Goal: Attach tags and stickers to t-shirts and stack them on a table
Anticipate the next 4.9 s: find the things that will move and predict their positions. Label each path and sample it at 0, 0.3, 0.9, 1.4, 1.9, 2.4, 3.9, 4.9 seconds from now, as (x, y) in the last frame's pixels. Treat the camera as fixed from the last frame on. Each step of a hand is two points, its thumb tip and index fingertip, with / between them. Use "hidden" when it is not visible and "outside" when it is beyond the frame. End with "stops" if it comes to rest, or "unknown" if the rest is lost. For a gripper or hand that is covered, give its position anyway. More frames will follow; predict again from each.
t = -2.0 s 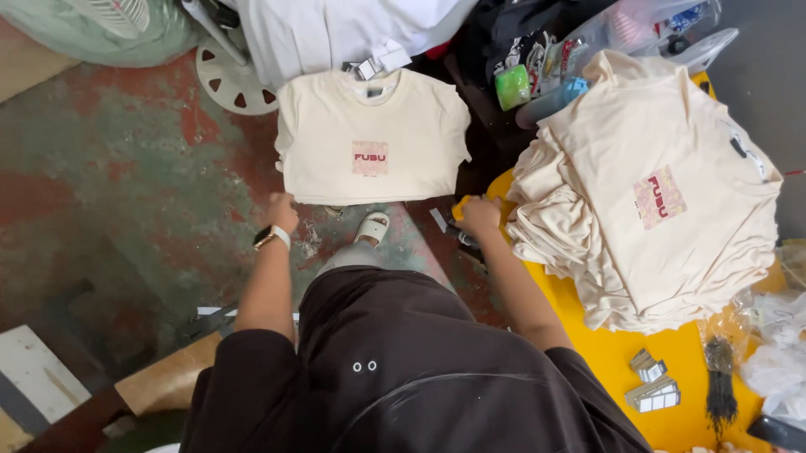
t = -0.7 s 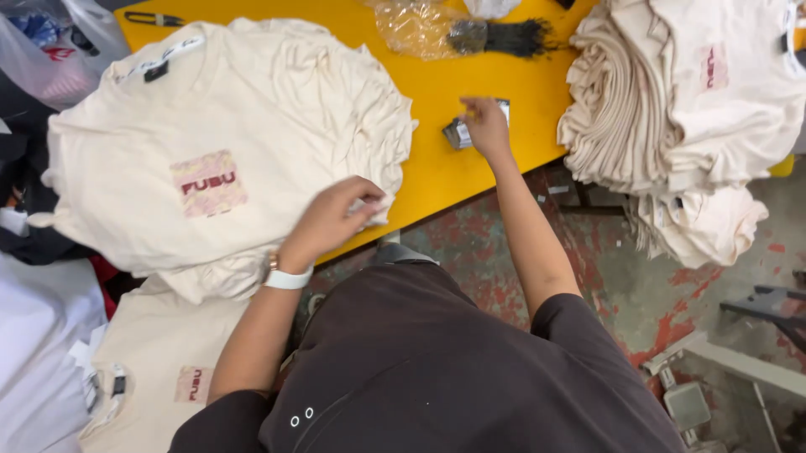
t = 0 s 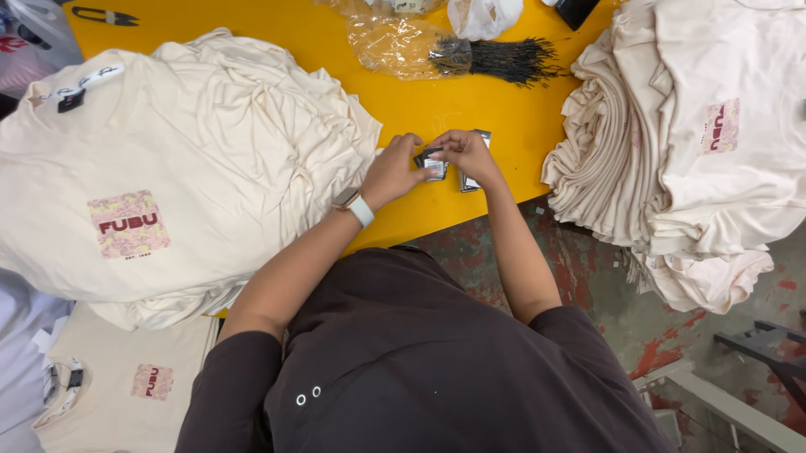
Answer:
small barcode tag: (432, 161) (431, 154) (472, 129) (457, 68) (414, 46) (360, 129) hidden outside
long white sticker tag: (474, 161) (475, 156) (481, 146) (450, 128) (413, 104) (368, 159) hidden outside
black string tag fastener: hidden hidden hidden hidden (570, 46) (418, 93) (95, 198) (104, 99)
left hand: (432, 174)/(421, 145) (424, 151)/(421, 152) (463, 141)/(462, 140) (450, 98)/(448, 78) (406, 77)/(405, 59) (363, 112)/(363, 98) (72, 220)/(71, 209) (77, 106)/(78, 111)
right hand: (431, 157)/(429, 147) (481, 151)/(489, 124) (486, 139)/(489, 119) (538, 47)/(542, 51) (574, 28)/(580, 31) (425, 88)/(428, 89) (125, 187)/(120, 170) (115, 99)/(91, 85)

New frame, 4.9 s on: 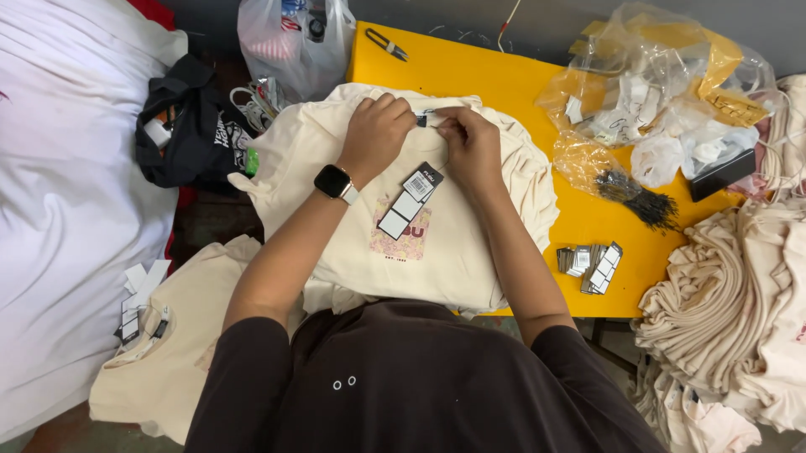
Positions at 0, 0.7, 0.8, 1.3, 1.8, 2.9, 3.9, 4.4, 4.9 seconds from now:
cream FUBU t-shirt: (397, 208) (397, 208) (397, 208) (397, 208) (397, 208) (397, 208) (400, 217) (452, 287) outside
small barcode tag: (422, 182) (422, 182) (422, 182) (422, 182) (422, 182) hidden (428, 228) outside hidden
long white sticker tag: (402, 213) (402, 213) (402, 213) (402, 213) (402, 213) (394, 183) (424, 241) outside hidden
black string tag fastener: (435, 126) (440, 144) (446, 178) (449, 153) (412, 139) (397, 137) (408, 139) hidden hidden
left hand: (413, 122)/(408, 125) (409, 122)/(409, 127) (410, 122)/(410, 127) (441, 202)/(463, 202) (414, 150)/(415, 143) (392, 133)/(396, 134) (258, 204)/(251, 209) (208, 344)/(160, 340) outside
right hand: (440, 129)/(437, 114) (441, 132)/(431, 102) (436, 132)/(433, 103) (414, 105)/(414, 105) (392, 111)/(391, 108) (398, 123)/(392, 130) (530, 270)/(537, 276) (670, 223)/(692, 196) (303, 319)/(276, 299)

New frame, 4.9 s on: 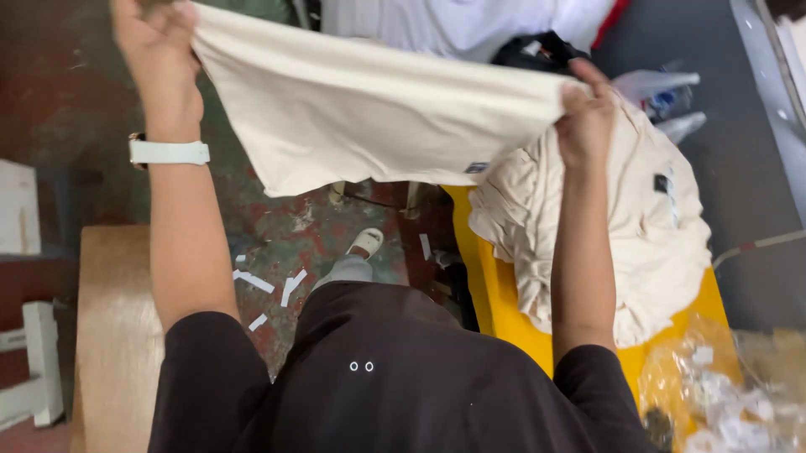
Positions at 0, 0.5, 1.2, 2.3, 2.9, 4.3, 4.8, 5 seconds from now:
cream FUBU t-shirt: (378, 113) (337, 185) (342, 149) (399, 108) (393, 105) stops
cream FUBU t-shirt: (611, 220) (611, 220) (611, 220) (611, 220) (611, 220) (691, 185) (587, 202) (587, 202)
left hand: (207, 17)/outside (238, 195)/(237, 203) (220, 93)/(218, 77) (373, 91)/(382, 72) (512, 94)/(511, 95) (695, 22)/(698, 22) (603, 246)/(612, 248) (611, 349)/(612, 349)
right hand: (564, 89)/(579, 66) (448, 202)/(452, 182) (477, 167)/(488, 144) (434, 173)/(443, 157) (502, 266)/(499, 270) unknown

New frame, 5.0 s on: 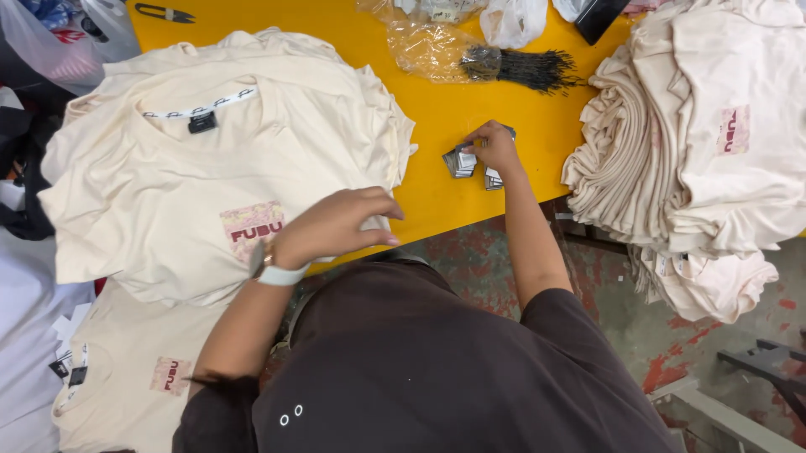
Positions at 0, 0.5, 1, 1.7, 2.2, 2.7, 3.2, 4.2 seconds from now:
small barcode tag: (465, 157) (454, 150) (491, 143) (463, 116) (461, 129) (458, 131) (423, 105) (196, 161)
long white sticker tag: hidden (499, 147) (481, 170) (440, 157) (441, 158) (439, 159) (405, 156) (264, 199)
black string tag fastener: hidden hidden hidden hidden (559, 63) (596, 35) (487, 32) (243, 135)
left hand: (400, 237)/(401, 217) (452, 152)/(446, 150) (484, 141)/(479, 136) (457, 120)/(460, 105) (457, 134)/(460, 128) (454, 136)/(457, 129) (413, 113)/(410, 87) (242, 154)/(230, 133)
right hand: (465, 149)/(466, 138) (503, 124)/(510, 100) (505, 128)/(506, 117) (555, 70)/(560, 67) (560, 62)/(564, 55) (603, 20)/(615, 7) (498, 27)/(502, 20) (251, 133)/(245, 134)

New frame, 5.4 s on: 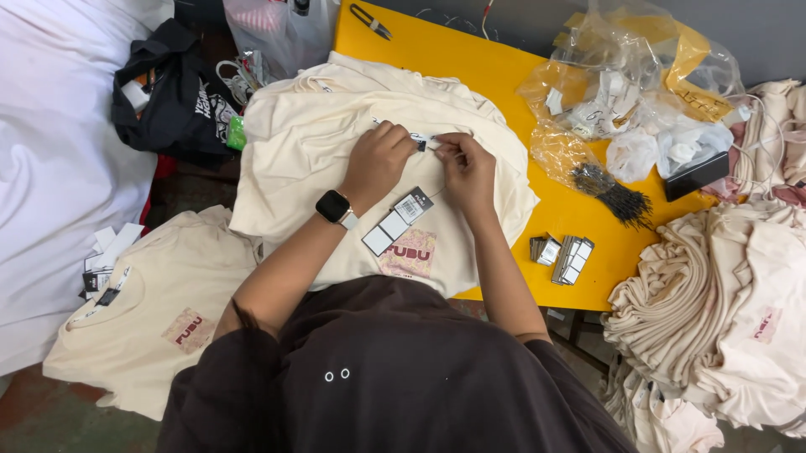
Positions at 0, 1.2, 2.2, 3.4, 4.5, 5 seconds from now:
small barcode tag: (413, 204) (413, 204) (401, 170) (396, 186) stops
long white sticker tag: (387, 232) hidden (394, 204) (390, 215) stops
black string tag fastener: (432, 154) (427, 173) (398, 144) (394, 156) stops
left hand: (414, 146)/(412, 148) (419, 222)/(436, 226) (393, 147)/(391, 147) (365, 104)/(362, 100) (342, 87)/(338, 86) (345, 110)/(340, 111)
right hand: (436, 151)/(438, 139) (408, 155)/(423, 137) (411, 135)/(403, 136) (491, 211)/(492, 203) (369, 106)/(367, 105) (372, 141)/(381, 123)

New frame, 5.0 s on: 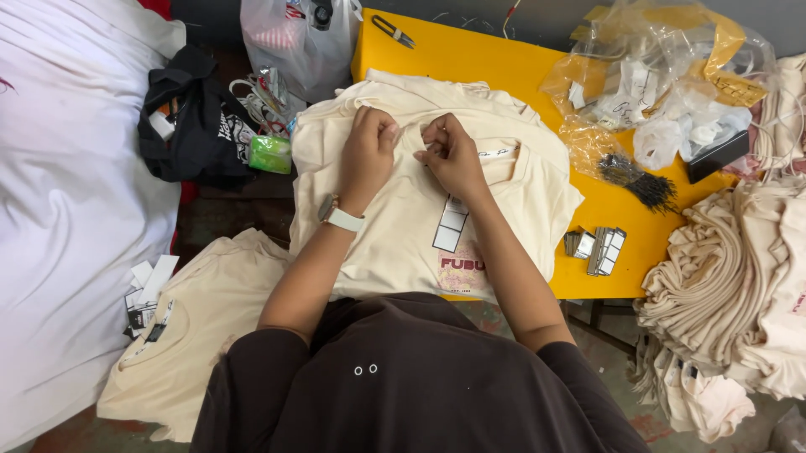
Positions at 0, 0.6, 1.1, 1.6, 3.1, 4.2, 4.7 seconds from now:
cream FUBU t-shirt: (435, 214) (435, 216) (435, 216) (435, 216) (517, 170) (401, 334) (454, 294)
long white sticker tag: (450, 229) (450, 229) (450, 229) (450, 229) hidden (326, 319) hidden
left hand: (395, 126)/(391, 128) (400, 129)/(393, 131) (401, 144)/(396, 128) (379, 146)/(371, 134) unknown
right hand: (419, 154)/(428, 135) (423, 162)/(432, 131) (424, 163)/(430, 130) (474, 158)/(483, 132) (754, 208)/(781, 195) (510, 314)/(502, 287) (583, 273)/(616, 290)

